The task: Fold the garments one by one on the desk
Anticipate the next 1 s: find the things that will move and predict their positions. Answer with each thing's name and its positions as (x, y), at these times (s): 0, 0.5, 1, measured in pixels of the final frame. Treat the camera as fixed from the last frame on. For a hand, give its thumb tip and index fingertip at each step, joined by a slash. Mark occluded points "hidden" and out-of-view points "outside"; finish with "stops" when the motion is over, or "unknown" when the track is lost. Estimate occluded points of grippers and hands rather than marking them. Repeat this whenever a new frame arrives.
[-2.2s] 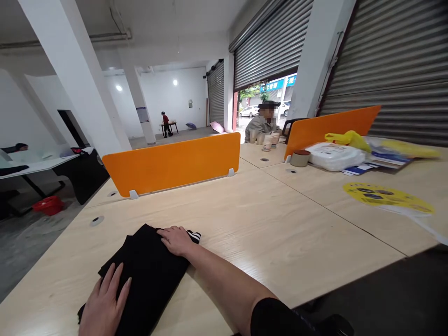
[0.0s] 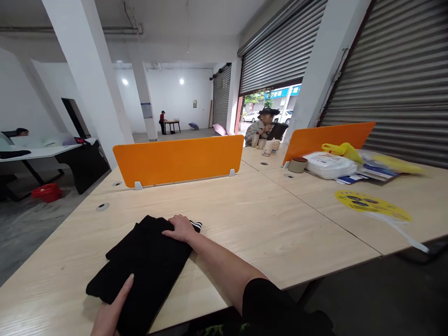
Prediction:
black garment with white stripes: (143, 269) (122, 313) outside
right hand: (161, 233)/(168, 225) (145, 265)/(147, 249) outside

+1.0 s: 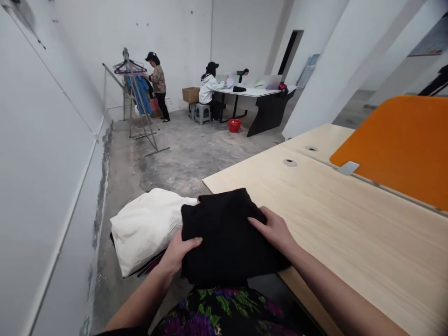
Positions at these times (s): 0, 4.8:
left hand: (202, 239)/(200, 223) (313, 199)/(302, 195)

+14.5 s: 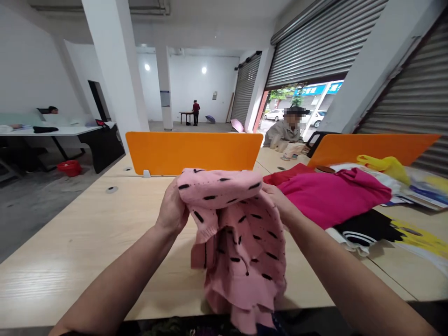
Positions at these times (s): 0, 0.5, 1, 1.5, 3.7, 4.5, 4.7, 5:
pink sweater with black dashes: (238, 243) (204, 233) (184, 228) (181, 244) (192, 250) (200, 238) (200, 241) (185, 247)
left hand: (193, 175)/(200, 175) (137, 167)/(145, 172) (105, 211)/(108, 210) (109, 277)/(104, 266) (110, 280)/(111, 256) (150, 241)/(142, 234) (163, 270)/(166, 251) (120, 263)/(126, 255)

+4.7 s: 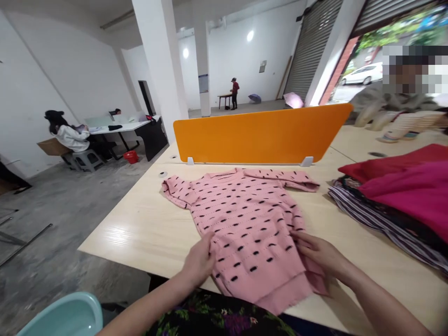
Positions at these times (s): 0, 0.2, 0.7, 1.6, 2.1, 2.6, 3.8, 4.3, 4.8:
pink sweater with black dashes: (249, 231) (232, 234) (225, 237) (226, 221) (224, 213) (225, 215) (220, 233) (227, 219) (225, 228)
left hand: (211, 251)/(213, 233) (174, 235)/(178, 230) (192, 203)/(191, 197) (232, 212)/(229, 201) (229, 211)/(227, 201) (231, 212)/(229, 202) (160, 172)/(164, 175) (211, 151)/(212, 149) (193, 185)/(191, 180)
right hand: (297, 245)/(288, 236) (297, 272)/(291, 269) (249, 219)/(247, 210) (293, 179)/(288, 181) (297, 172)/(295, 177) (278, 144)/(273, 154) (237, 188)/(237, 183) (256, 173)/(250, 179) (257, 177)/(259, 172)

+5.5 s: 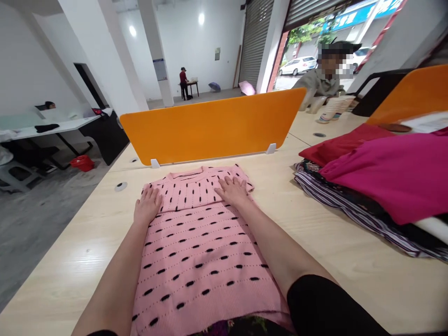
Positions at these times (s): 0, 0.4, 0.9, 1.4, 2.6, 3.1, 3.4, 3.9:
left hand: (160, 196)/(158, 189) (160, 195)/(157, 188) (161, 195)/(157, 188) (162, 197)/(159, 191) outside/(185, 319) outside outside/(152, 333) (149, 330)/(160, 307)
right hand: (216, 187)/(219, 180) (226, 179)/(230, 172) (221, 180)/(227, 174) (224, 181)/(226, 178) (266, 317)/(250, 301) (272, 324)/(258, 314) outside/(273, 296) (284, 307)/(276, 271)

